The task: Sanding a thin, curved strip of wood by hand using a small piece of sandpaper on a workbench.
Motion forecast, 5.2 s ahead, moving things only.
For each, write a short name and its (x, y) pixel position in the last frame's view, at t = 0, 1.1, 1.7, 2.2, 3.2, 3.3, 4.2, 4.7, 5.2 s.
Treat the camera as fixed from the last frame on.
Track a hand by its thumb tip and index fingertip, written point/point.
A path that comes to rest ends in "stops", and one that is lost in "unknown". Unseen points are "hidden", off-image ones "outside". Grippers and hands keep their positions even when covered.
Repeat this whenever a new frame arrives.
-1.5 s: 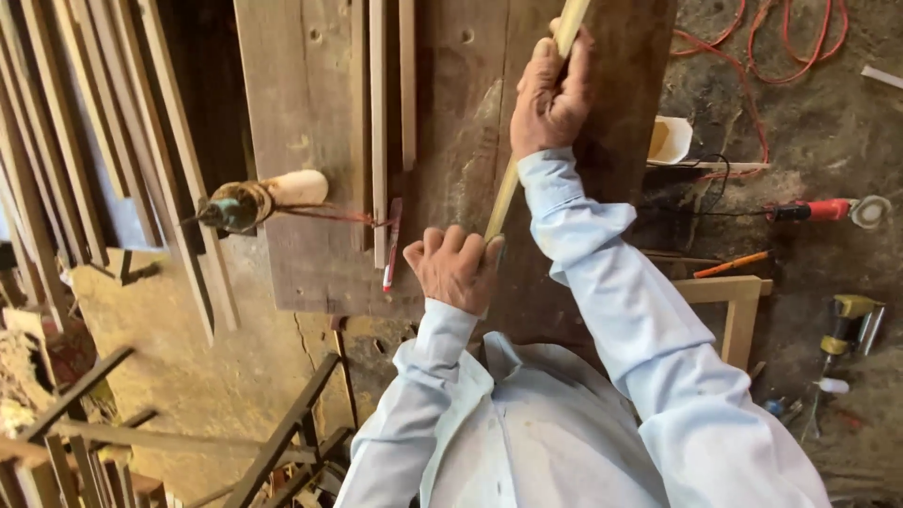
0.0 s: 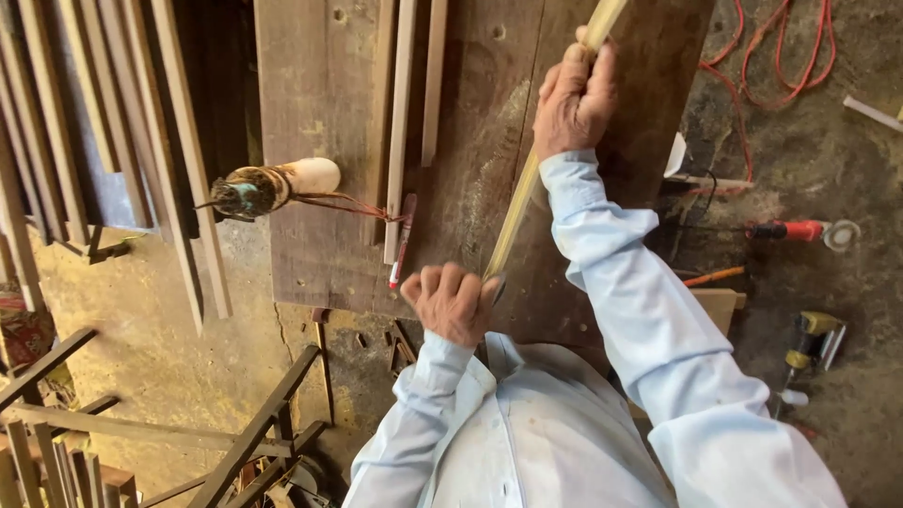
curved pale wooden strip: (567, 87) (563, 92) (559, 95) (555, 89) stops
small grey-blue sandpaper piece: (498, 289) (493, 311) (488, 308) (483, 306) (510, 260) (515, 237) (516, 232) (513, 262) (531, 205)
left hand: (500, 279)/(471, 297) (493, 300)/(468, 320) (492, 276)/(464, 297) (484, 291)/(461, 312) (512, 241)/(487, 269) (514, 220)/(488, 249) (517, 213)/(491, 241) (518, 246)/(490, 273) (532, 183)/(506, 208)
right hand: (581, 47)/(577, 29) (576, 46)/(569, 33) (570, 44)/(567, 28) (565, 50)/(566, 33) (560, 49)/(573, 25) stops

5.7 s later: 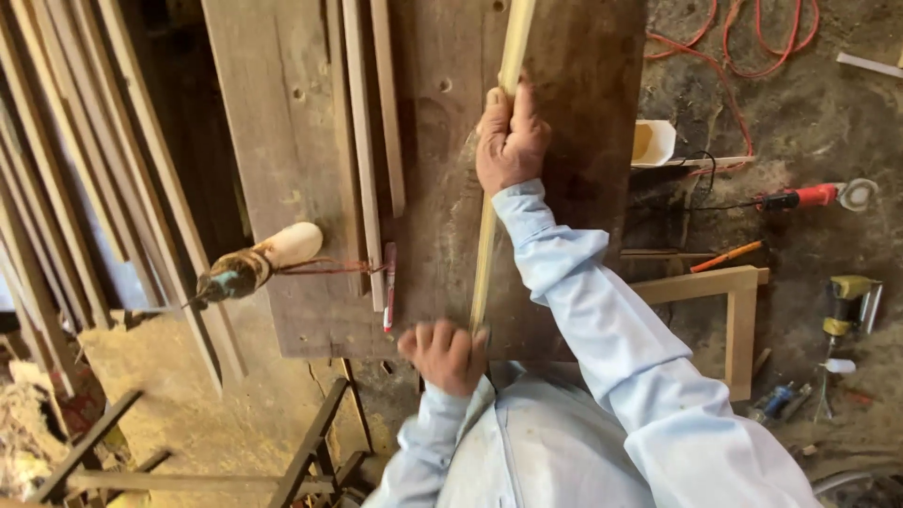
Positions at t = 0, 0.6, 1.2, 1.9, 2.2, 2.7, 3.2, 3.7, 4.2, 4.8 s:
small grey-blue sandpaper piece: (485, 339) (489, 322) (493, 288) (493, 284) (495, 278) (484, 329) (498, 238) (487, 275) (491, 251) (489, 247)
left hand: (486, 329)/(463, 351) (487, 308)/(465, 330) (486, 273)/(470, 303) (490, 271)/(469, 298) (491, 261)/(473, 291) (477, 314)/(463, 341) (497, 224)/(475, 254) (488, 258)/(469, 287) (493, 230)/(476, 255) (493, 226)/(470, 252)
right hand: (496, 93)/(510, 67) (499, 77)/(500, 59) (499, 77)/(499, 62) (499, 77)/(505, 61) (497, 79)/(504, 61) (492, 82)/(502, 64) (498, 82)/(501, 63) (496, 86)/(500, 70) (497, 86)/(500, 69) (493, 84)/(493, 73)

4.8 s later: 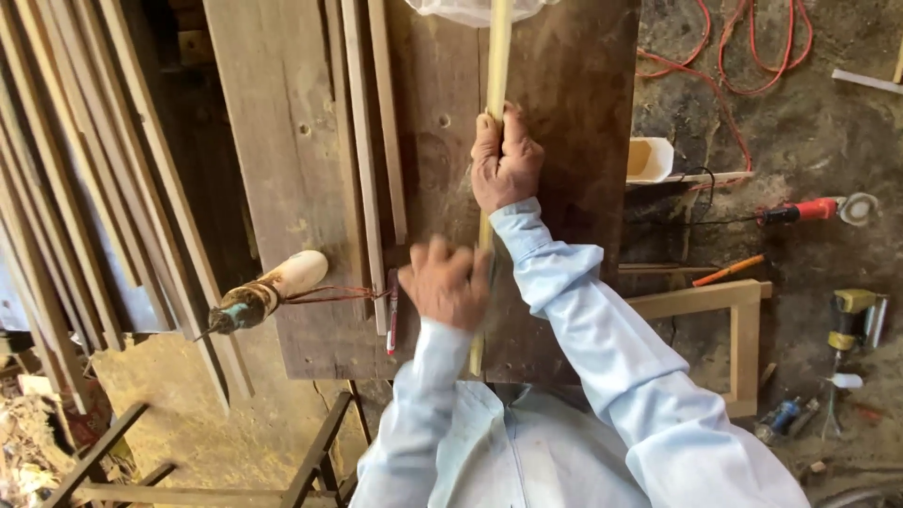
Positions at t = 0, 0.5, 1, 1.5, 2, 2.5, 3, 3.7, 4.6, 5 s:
curved pale wooden strip: (492, 148) (493, 151) (520, 179) (510, 253) (677, 281) (809, 304) outside (857, 464) (863, 344) (759, 239)
small grey-blue sandpaper piece: (488, 271) (489, 276) (421, 311) (421, 311) (421, 311) (421, 311) (421, 311) (421, 311) (421, 311) (417, 273)
left hand: (491, 251)/(469, 276) (488, 262)/(468, 288) (442, 340)/(402, 303) (447, 388)/(430, 357) (491, 490)/(503, 454) outside/(575, 478) outside/(587, 477) outside/(556, 507) (584, 485)/(590, 445) (464, 285)/(431, 293)
right hand: (489, 117)/(490, 107) (486, 116)/(491, 108) (512, 139)/(505, 157) (547, 296)/(559, 248) (576, 399)/(578, 396) (706, 436)/(705, 457) outside/(696, 492) outside (885, 338)/(774, 338) (823, 177)/(773, 179)

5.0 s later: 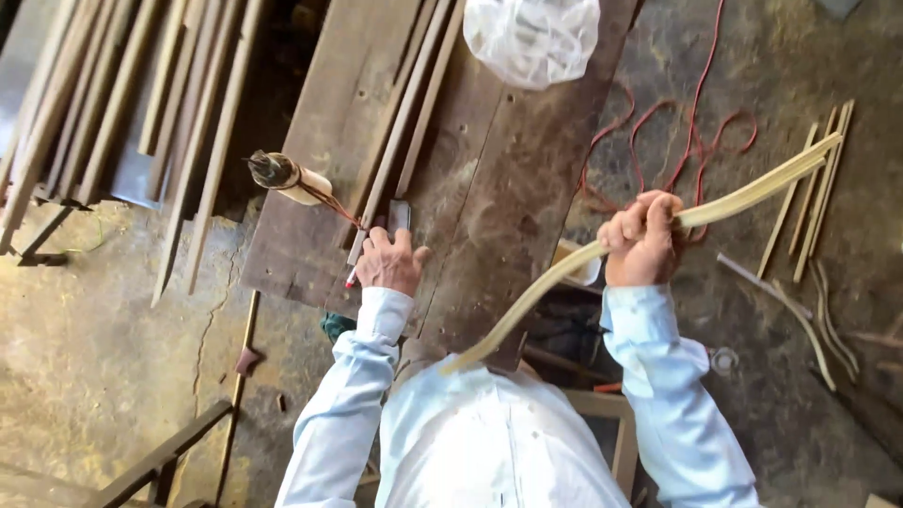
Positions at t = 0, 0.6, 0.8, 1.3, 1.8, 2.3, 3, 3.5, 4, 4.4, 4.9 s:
curved pale wooden strip: (635, 236) (581, 228) (574, 221) (568, 233) (558, 237) (568, 238) (561, 234) (555, 237) (552, 238) stops
small grey-blue sandpaper piece: (399, 223) (461, 283) (461, 301) (452, 310) (508, 254) (480, 286) (472, 295) (503, 258) (468, 306) (469, 310) (501, 258)
left hand: (428, 253)/(402, 247) (446, 303)/(455, 279) (453, 317)/(452, 310) (447, 326)/(439, 327) (499, 269)/(491, 272) (470, 299)/(459, 307) (465, 310)/(453, 319) (492, 274)/(482, 278) (458, 322)/(445, 330) (460, 324)/(448, 332) (490, 275)/(483, 281)
right hand: (670, 196)/(648, 201) (616, 194)/(594, 203) (612, 185)/(587, 195) (593, 205)/(569, 218) (570, 203)/(561, 219) (587, 209)/(567, 228) (580, 207)/(558, 219) (573, 204)/(554, 217) (572, 205)/(551, 217) (558, 204)/(553, 221) (569, 203)/(546, 216)

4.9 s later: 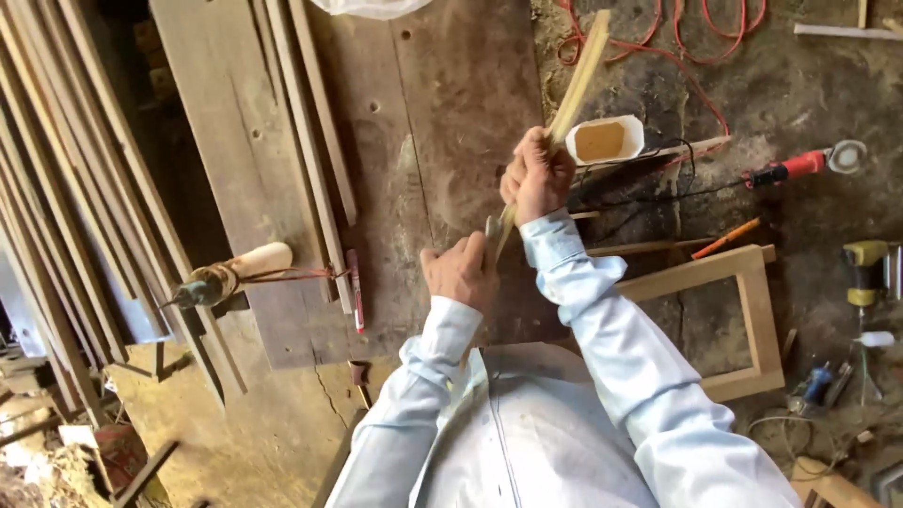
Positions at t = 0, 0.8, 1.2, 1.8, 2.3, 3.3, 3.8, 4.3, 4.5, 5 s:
curved pale wooden strip: (528, 183) (543, 171) (536, 168) (532, 168) (522, 171) (512, 170) (519, 170) (512, 181) (499, 227) (501, 234)
small grey-blue sandpaper piece: (490, 230) (469, 347) (456, 350) (449, 364) (459, 350) (474, 313) (475, 300) (494, 218) (483, 269) (497, 243)
left hand: (489, 250)/(483, 263) (474, 351)/(459, 371) (445, 353)/(446, 364) (429, 373)/(437, 385) (439, 359)/(449, 363) (448, 336)/(463, 336) (470, 321)/(468, 332) (493, 243)/(486, 247) (482, 292)/(478, 303) (497, 262)/(490, 271)
right hand: (534, 126)/(516, 156) (559, 116)/(537, 152) (555, 113)/(543, 145) (544, 109)/(533, 142) (537, 106)/(533, 129) (524, 102)/(523, 134) (532, 98)/(519, 135) (527, 99)/(515, 136) (487, 158)/(487, 183) (558, 81)/(538, 108)

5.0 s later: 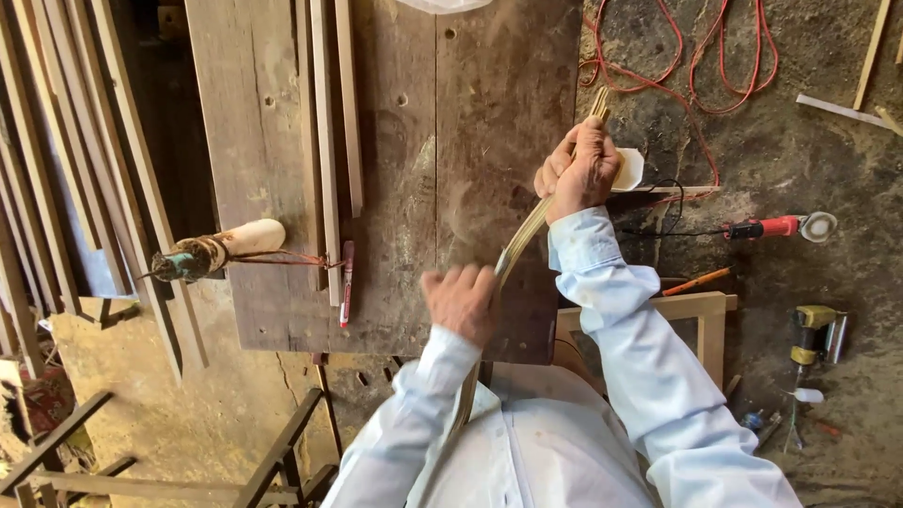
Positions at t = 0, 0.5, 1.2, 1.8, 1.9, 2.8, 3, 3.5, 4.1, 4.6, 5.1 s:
curved pale wooden strip: (508, 257) (513, 252) (512, 258) (512, 264) (510, 265) (571, 332) (656, 194) (539, 234) (540, 213) (532, 208) (533, 210)
small grey-blue sandpaper piece: (501, 264) (524, 227) (520, 226) (524, 217) (523, 225) hidden hidden (435, 412) (433, 354) (443, 352) (486, 289)
left hand: (497, 283)/(488, 290) (513, 251)/(508, 249) (511, 255)/(505, 249) (506, 255)/(507, 244) (510, 256)/(509, 245) outside (406, 416)/(412, 399) (434, 392)/(432, 408) (429, 366)/(426, 363) (447, 358)/(444, 363) (473, 319)/(472, 308)
right hand: (595, 118)/(569, 140) (583, 113)/(563, 136) (578, 116)/(559, 139) (570, 117)/(555, 137) (577, 117)/(558, 140) (217, 476)/(231, 442) (384, 406)/(422, 349) (531, 172)/(536, 179) (536, 167)/(525, 171) (539, 161)/(536, 163) (535, 162)/(531, 175)

